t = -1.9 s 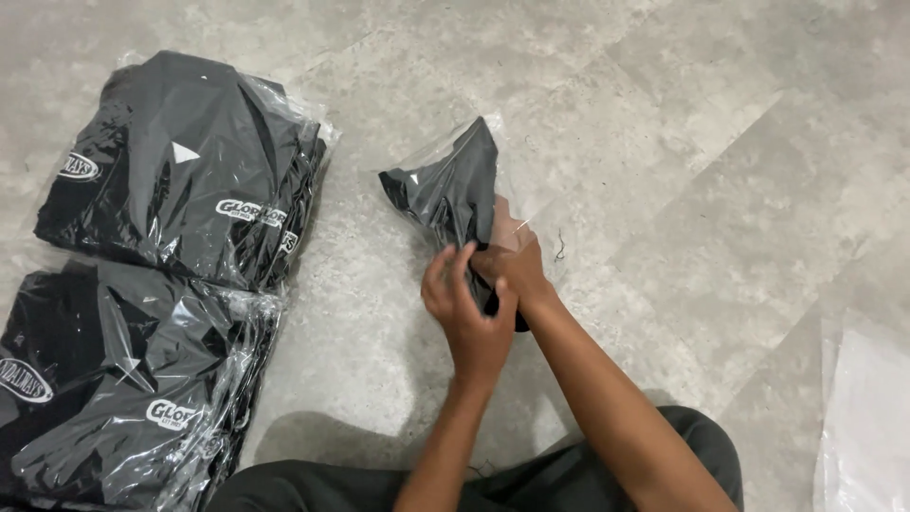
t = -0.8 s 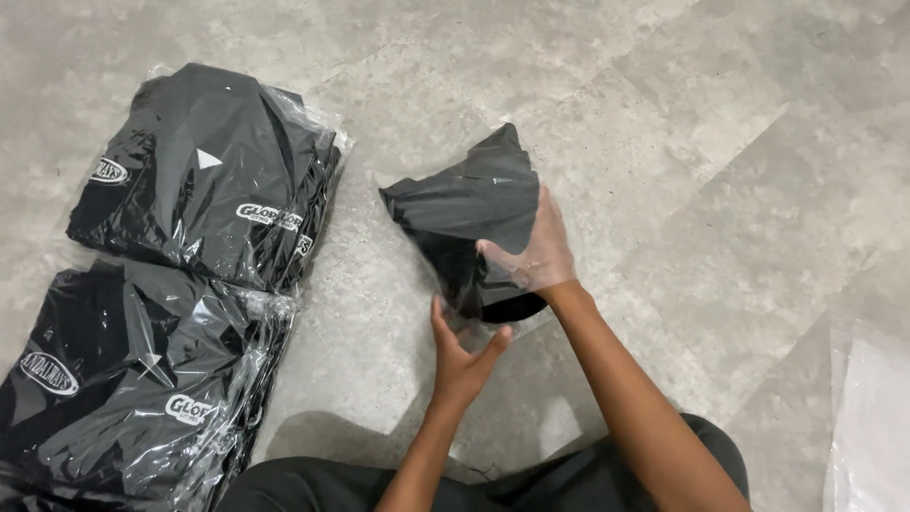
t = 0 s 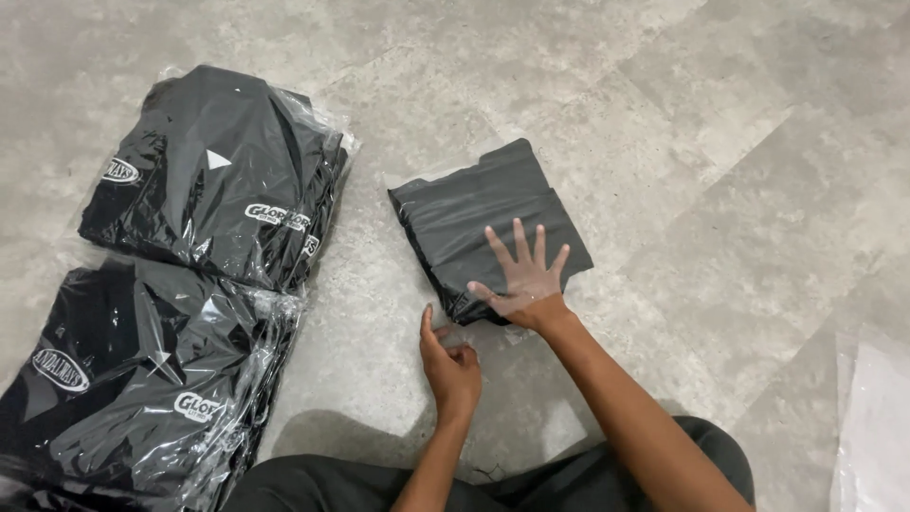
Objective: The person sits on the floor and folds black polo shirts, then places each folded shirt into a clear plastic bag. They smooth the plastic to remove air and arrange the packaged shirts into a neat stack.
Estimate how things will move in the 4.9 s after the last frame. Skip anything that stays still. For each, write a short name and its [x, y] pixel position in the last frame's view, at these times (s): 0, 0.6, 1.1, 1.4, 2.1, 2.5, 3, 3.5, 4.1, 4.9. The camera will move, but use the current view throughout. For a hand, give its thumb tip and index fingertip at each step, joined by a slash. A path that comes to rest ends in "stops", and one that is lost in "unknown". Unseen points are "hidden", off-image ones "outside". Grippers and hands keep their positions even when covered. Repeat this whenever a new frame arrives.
folded black polo shirt: [486, 230] [464, 212] [458, 211] [519, 256] [533, 264] stops
clear plastic bag: [486, 236] [466, 224] [461, 222] [517, 266] [532, 272] stops
left hand: [463, 347]/[427, 310] [452, 342]/[420, 310] [451, 345]/[419, 314] [450, 362]/[436, 329] [594, 374]/[581, 336] [592, 364]/[579, 325] [449, 367]/[419, 326] [433, 363]/[429, 348] [429, 365]/[426, 353] [451, 352]/[463, 349]
right hand: [468, 284]/[490, 229] [429, 281]/[451, 208] [424, 280]/[446, 207] [466, 297]/[511, 242] [485, 311]/[514, 264] [497, 288]/[535, 251] [519, 357]/[539, 309] [596, 361]/[622, 358] [616, 358]/[619, 341] [583, 353]/[583, 358]

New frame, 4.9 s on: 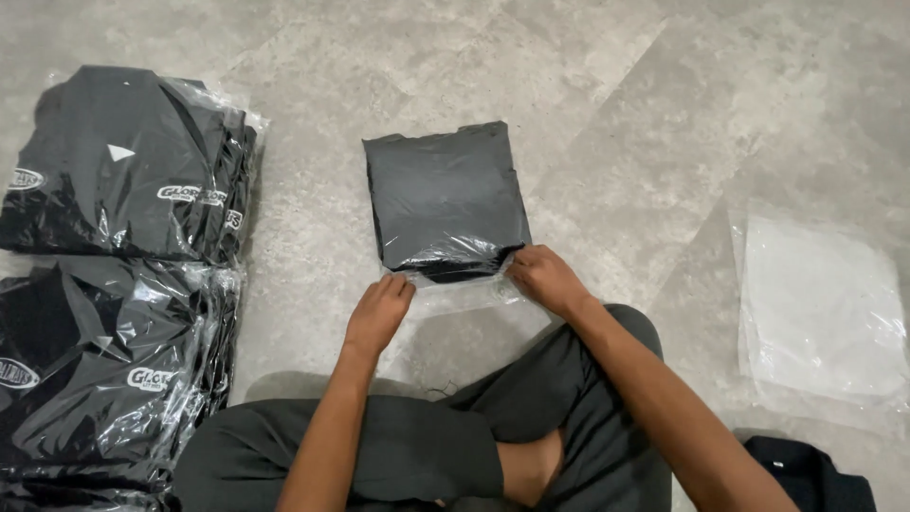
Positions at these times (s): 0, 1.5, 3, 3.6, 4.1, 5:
left hand: [397, 300]/[407, 294] [390, 302]/[387, 305] [392, 280]/[378, 286] [453, 267]/[435, 225] [468, 261]/[454, 212] [468, 259]/[457, 211]
right hand: [511, 273]/[512, 277] [533, 284]/[534, 284] [540, 248]/[548, 245] [481, 256]/[483, 209] [467, 261]/[459, 209] [468, 259]/[457, 209]

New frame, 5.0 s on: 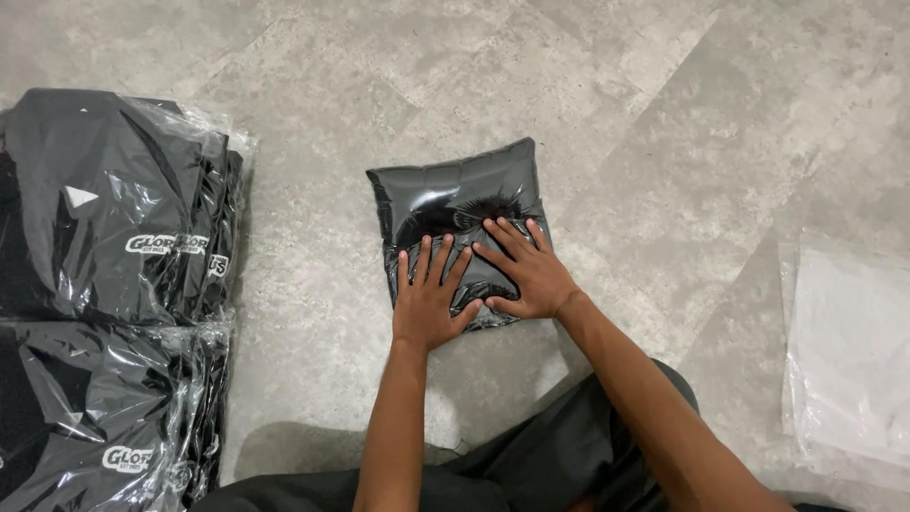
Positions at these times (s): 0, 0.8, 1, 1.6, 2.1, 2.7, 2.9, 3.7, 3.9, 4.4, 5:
folded black polo shirt: [459, 232] [459, 232] [459, 232] [459, 232] [459, 232] [457, 240] [455, 238] [492, 300] [479, 294] [471, 295] [469, 287]
clear plastic bag: [459, 232] [459, 232] [459, 232] [459, 232] [459, 232] [457, 240] [455, 238] [492, 302] [480, 295] [471, 295] [469, 287]
left hand: [483, 301]/[471, 249] [484, 299]/[470, 247] [483, 298]/[470, 247] [483, 300]/[470, 247] [479, 291]/[468, 244] [513, 353]/[505, 313] [510, 340]/[505, 309] [476, 305]/[476, 275] [431, 261]/[445, 226] [396, 258]/[376, 222] [462, 298]/[450, 260]
right hand: [482, 303]/[471, 246] [482, 300]/[470, 245] [482, 300]/[469, 245] [481, 301]/[470, 244] [479, 291]/[470, 245] [472, 189]/[447, 153] [463, 191]/[453, 158] [552, 340]/[546, 331] [547, 356]/[529, 337] [464, 323]/[478, 296] [468, 292]/[470, 248]

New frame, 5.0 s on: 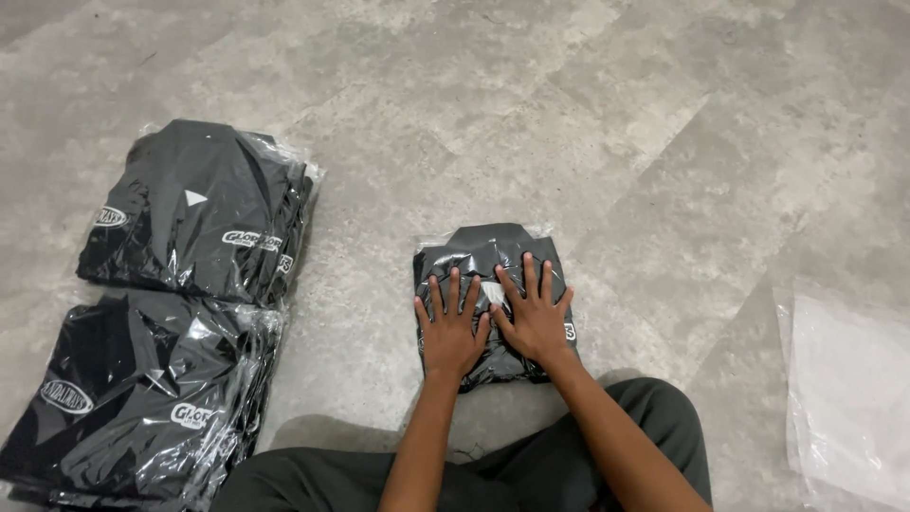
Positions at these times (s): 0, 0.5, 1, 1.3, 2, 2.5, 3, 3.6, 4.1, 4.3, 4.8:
folded black polo shirt: [493, 304] [493, 304] [492, 306] [485, 326] [225, 314] outside outside outside stops
clear plastic bag: [493, 304] [493, 304] [492, 306] [485, 326] [225, 314] outside outside outside stops
left hand: [486, 313]/[478, 278] [486, 313]/[477, 277] [438, 316]/[414, 306] [431, 312]/[413, 305] [105, 290]/[96, 286] outside outside outside outside outside outside
right hand: [492, 308]/[496, 270] [491, 307]/[496, 270] [552, 285]/[574, 281] [522, 305]/[529, 300] [295, 292]/[306, 288] outside outside outside outside outside outside

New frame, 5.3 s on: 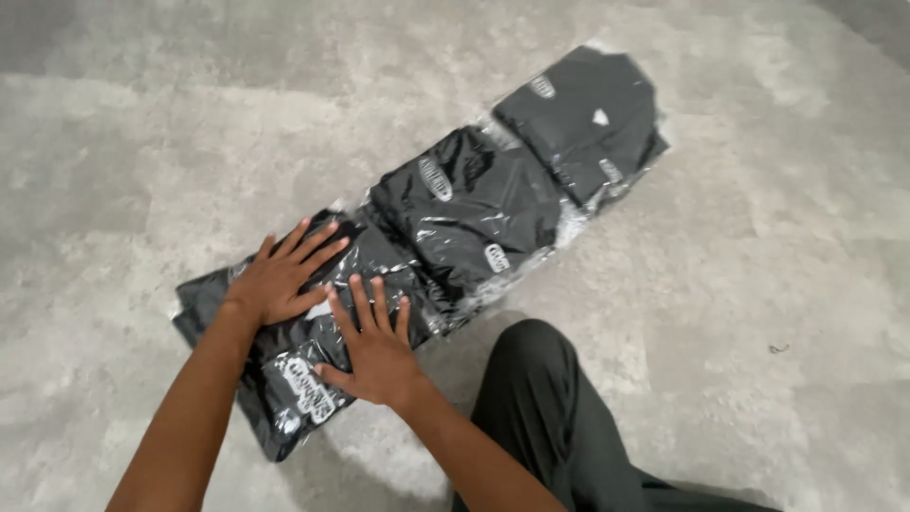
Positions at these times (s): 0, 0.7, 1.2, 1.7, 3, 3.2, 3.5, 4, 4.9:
folded black polo shirt: hidden outside outside outside outside outside outside outside [721, 365]
left hand: [333, 292]/[348, 246] [641, 323]/[668, 290] outside outside outside outside outside outside [684, 334]/[685, 294]
right hand: [318, 373]/[332, 295] [674, 351]/[692, 309] outside outside outside outside outside outside [772, 399]/[808, 395]

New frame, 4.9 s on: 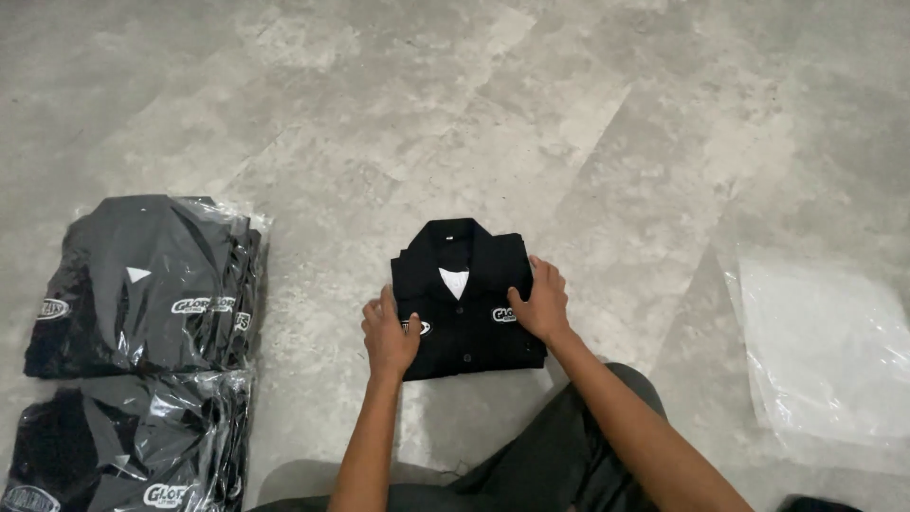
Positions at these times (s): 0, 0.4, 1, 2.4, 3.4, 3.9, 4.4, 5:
clear plastic bag: hidden hidden hidden [833, 353] [790, 330] [704, 315] [565, 251] [414, 308]
left hand: [415, 317]/[387, 287] [458, 307]/[441, 272] [453, 312]/[436, 280] [747, 342]/[759, 320] [716, 261]/[715, 272] [672, 254]/[670, 244] [653, 327]/[667, 308] [510, 325]/[516, 309]
right hand: [511, 290]/[530, 257] [469, 312]/[479, 271] [465, 318]/[476, 277] [822, 359]/[823, 359] [695, 375]/[705, 358] [684, 309]/[684, 311] [600, 250]/[548, 221] [515, 292]/[503, 292]

